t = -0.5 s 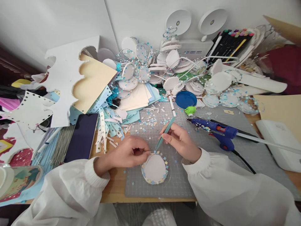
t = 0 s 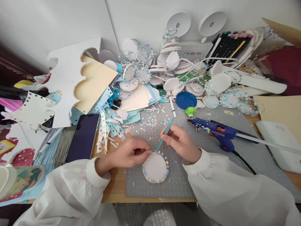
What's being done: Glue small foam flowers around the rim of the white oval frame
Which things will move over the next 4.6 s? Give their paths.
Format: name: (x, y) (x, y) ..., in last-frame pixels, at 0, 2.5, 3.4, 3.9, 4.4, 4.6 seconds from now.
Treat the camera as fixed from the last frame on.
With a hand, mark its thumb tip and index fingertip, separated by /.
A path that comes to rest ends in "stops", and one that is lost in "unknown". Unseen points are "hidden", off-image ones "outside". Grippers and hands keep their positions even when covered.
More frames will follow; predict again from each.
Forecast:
teal tweezers: (165, 134) (171, 125) (173, 125) (169, 131) stops
white oval frame with flower rim: (155, 168) (169, 175) (155, 162) (148, 162) (151, 160) (151, 159)
left hand: (150, 152)/(145, 159) (215, 216)/(226, 224) (152, 149)/(145, 155) (153, 149)/(139, 153) (154, 146)/(138, 152) (155, 145)/(139, 152)
right hand: (161, 134)/(162, 136) (170, 124)/(171, 127) (173, 121)/(174, 125) (167, 128)/(170, 129) (165, 130)/(168, 130) (165, 130)/(167, 131)

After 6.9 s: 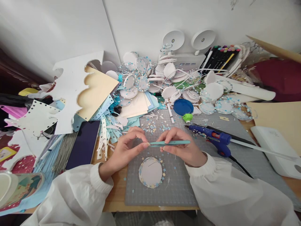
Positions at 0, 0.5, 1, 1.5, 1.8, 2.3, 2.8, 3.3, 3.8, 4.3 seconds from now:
teal tweezers: (169, 143) (179, 129) (180, 132) (175, 133) (177, 133) (171, 134) (176, 131) (167, 139) (168, 138) (170, 138)
left hand: (149, 143)/(146, 145) (138, 131)/(136, 142) (135, 130)/(136, 147) (138, 132)/(135, 148) (139, 133)/(135, 148) (139, 133)/(135, 148) (141, 133)/(137, 147) (151, 146)/(152, 142) (150, 145)/(151, 141) (151, 145)/(150, 147)
right hand: (164, 148)/(168, 144) (171, 127)/(175, 129) (172, 130)/(176, 133) (168, 131)/(171, 133) (169, 131)/(172, 133) (164, 133)/(167, 134) (168, 130)/(172, 132) (163, 137)/(169, 139) (165, 136)/(172, 138) (166, 138)/(172, 138)

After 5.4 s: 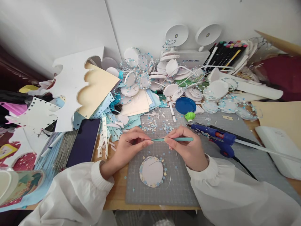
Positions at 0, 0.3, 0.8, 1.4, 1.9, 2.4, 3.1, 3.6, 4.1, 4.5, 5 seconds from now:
teal tweezers: (173, 140) (173, 139) (174, 136) (174, 140) (176, 136) (176, 140) (175, 143) (175, 141) (177, 137) (149, 151) (133, 160)
small pale yellow foam flower: hidden hidden (151, 136) (152, 136) (152, 133) (152, 140) (153, 145) (154, 144) (154, 136) (149, 136) (143, 135)
left hand: (151, 143)/(151, 141) (151, 142)/(151, 142) (149, 139)/(153, 140) (150, 139)/(152, 141) (150, 138)/(152, 142) (151, 143)/(153, 144) (152, 146)/(154, 146) (152, 147)/(154, 146) (150, 142)/(151, 146) (148, 150)/(146, 160) (145, 145)/(140, 158)
right hand: (166, 139)/(172, 141) (166, 138)/(173, 140) (170, 135)/(175, 136) (167, 141)/(175, 141) (170, 137)/(178, 138) (172, 139)/(177, 140) (170, 142)/(178, 142) (170, 141)/(177, 142) (173, 135)/(181, 138) (154, 168)/(148, 176) (183, 166)/(177, 164)

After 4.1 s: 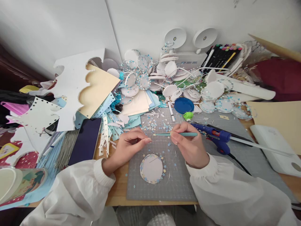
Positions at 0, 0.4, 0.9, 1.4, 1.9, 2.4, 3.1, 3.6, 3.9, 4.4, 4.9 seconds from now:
teal tweezers: (176, 134) (150, 148) (135, 157) (134, 168) (133, 161) (134, 166) (134, 167) (134, 167) (134, 166) (132, 161) (132, 158)
small pale yellow foam flower: (154, 134) (150, 134) (144, 133) (150, 148) (152, 144) (154, 153) (155, 153) (155, 153) (155, 153) (151, 143) (150, 140)
left hand: (150, 140)/(151, 144) (149, 146)/(147, 157) (146, 143)/(141, 155) (147, 158)/(139, 165) (147, 156)/(136, 162) (149, 164)/(135, 166) (150, 165)/(135, 166) (149, 165)/(135, 166) (150, 165)/(135, 166) (146, 154)/(137, 162) (147, 150)/(138, 159)
right hand: (172, 133)/(180, 136) (154, 163)/(149, 170) (182, 162)/(177, 159) (149, 148)/(149, 150) (159, 140)/(161, 147) (154, 155)/(161, 158) (154, 156)/(162, 159) (154, 155)/(162, 159) (154, 157)/(161, 159) (166, 139)/(162, 149) (222, 148)/(236, 142)

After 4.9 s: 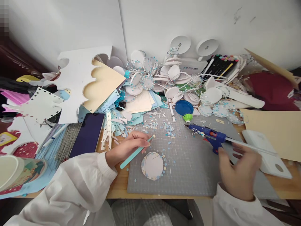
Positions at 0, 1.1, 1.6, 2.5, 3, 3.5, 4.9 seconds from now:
teal tweezers: (136, 152) (138, 154) (138, 154) (138, 154) (138, 155) (139, 155) (144, 156)
blue hot glue gun: (210, 134) (188, 130) (187, 131) (186, 132) (185, 132) hidden (209, 136)
left hand: (150, 145)/(142, 154) (152, 148)/(142, 155) (153, 148)/(142, 155) (153, 147)/(141, 154) (154, 148)/(139, 152) (154, 148)/(139, 152) (154, 145)/(152, 154)
right hand: (217, 148)/(229, 143) (181, 136)/(189, 144) (180, 136)/(188, 145) (179, 136)/(186, 145) (180, 136)/(184, 142) unknown

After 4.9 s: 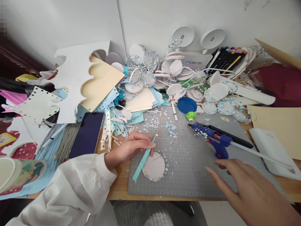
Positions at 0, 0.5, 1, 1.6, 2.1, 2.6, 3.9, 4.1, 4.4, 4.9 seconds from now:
teal tweezers: (145, 158) (149, 158) (184, 149) (178, 136) (175, 138) (175, 138) (182, 133) (185, 129) (182, 127) (171, 131)
small pale yellow foam flower: (157, 135) (153, 130) (157, 132) (163, 149) (161, 151) (161, 152) (161, 154) (161, 154) hidden hidden
left hand: (155, 146)/(153, 156) (154, 141)/(140, 149) (151, 138)/(152, 151) (157, 154)/(147, 160) (158, 153)/(147, 158) (158, 152)/(147, 159) (159, 153)/(146, 160) (159, 156)/(149, 161) (158, 149)/(152, 154) (143, 124)/(146, 128)

